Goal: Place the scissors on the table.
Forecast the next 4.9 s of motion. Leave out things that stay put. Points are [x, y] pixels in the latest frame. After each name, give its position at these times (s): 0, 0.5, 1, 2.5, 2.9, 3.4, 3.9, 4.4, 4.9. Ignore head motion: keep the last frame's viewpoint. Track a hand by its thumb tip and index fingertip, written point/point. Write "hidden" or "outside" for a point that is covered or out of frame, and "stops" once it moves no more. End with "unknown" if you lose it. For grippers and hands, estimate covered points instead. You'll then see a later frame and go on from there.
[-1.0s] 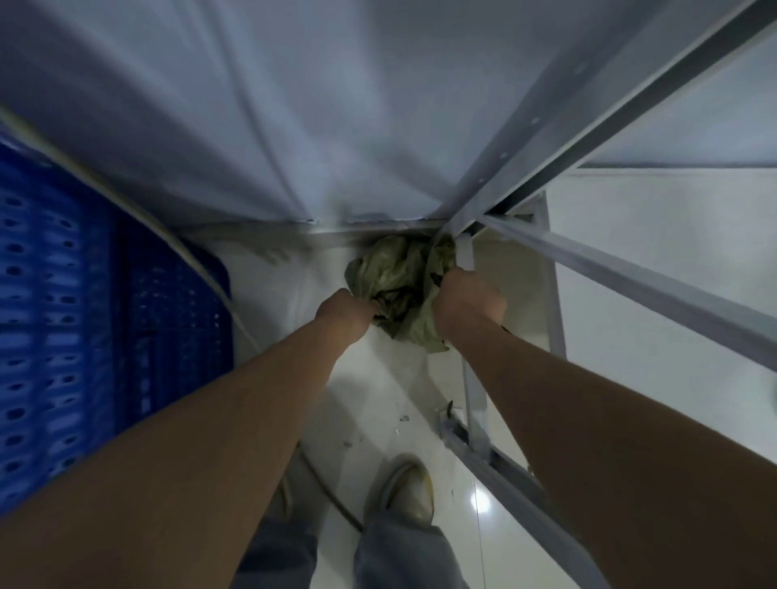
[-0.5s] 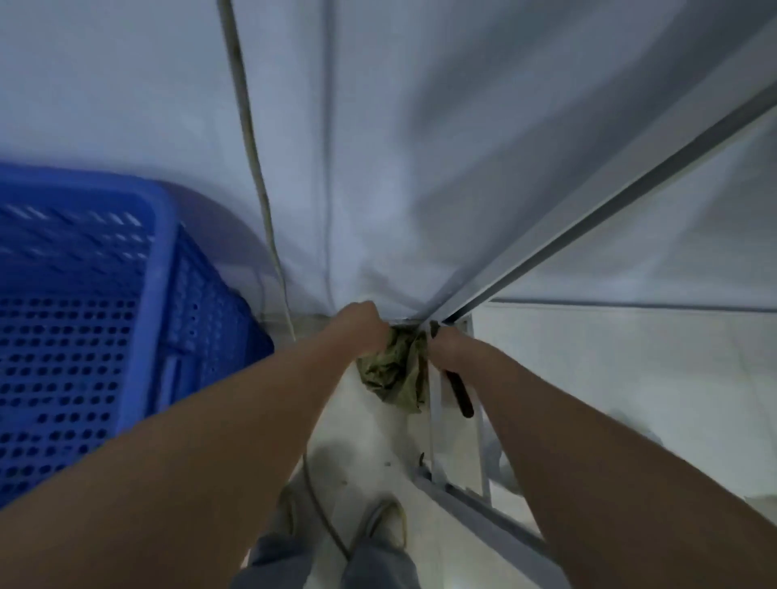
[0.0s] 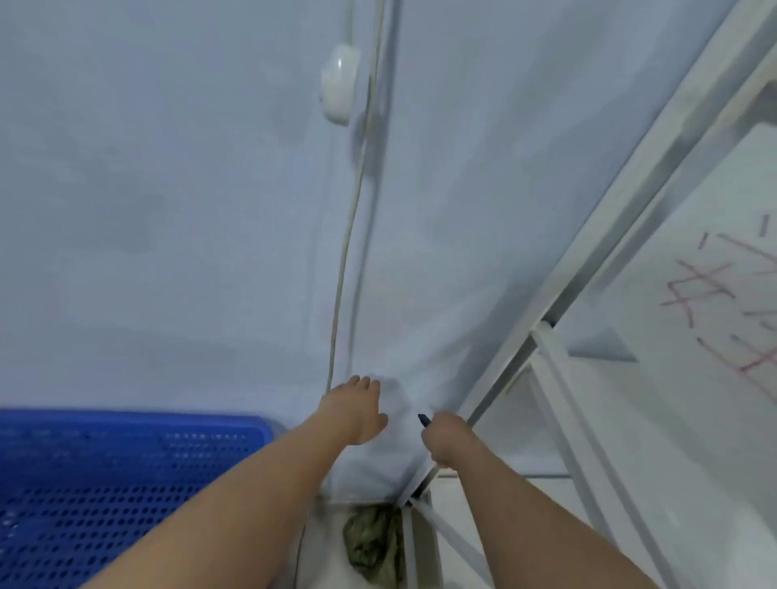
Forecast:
black scissors: [426, 423] [345, 337] hidden hidden hidden hidden hidden hidden hidden
left hand: [386, 411]/[374, 376] [225, 367]/[190, 284] unknown
right hand: [432, 432]/[431, 439] [369, 357]/[352, 362] unknown

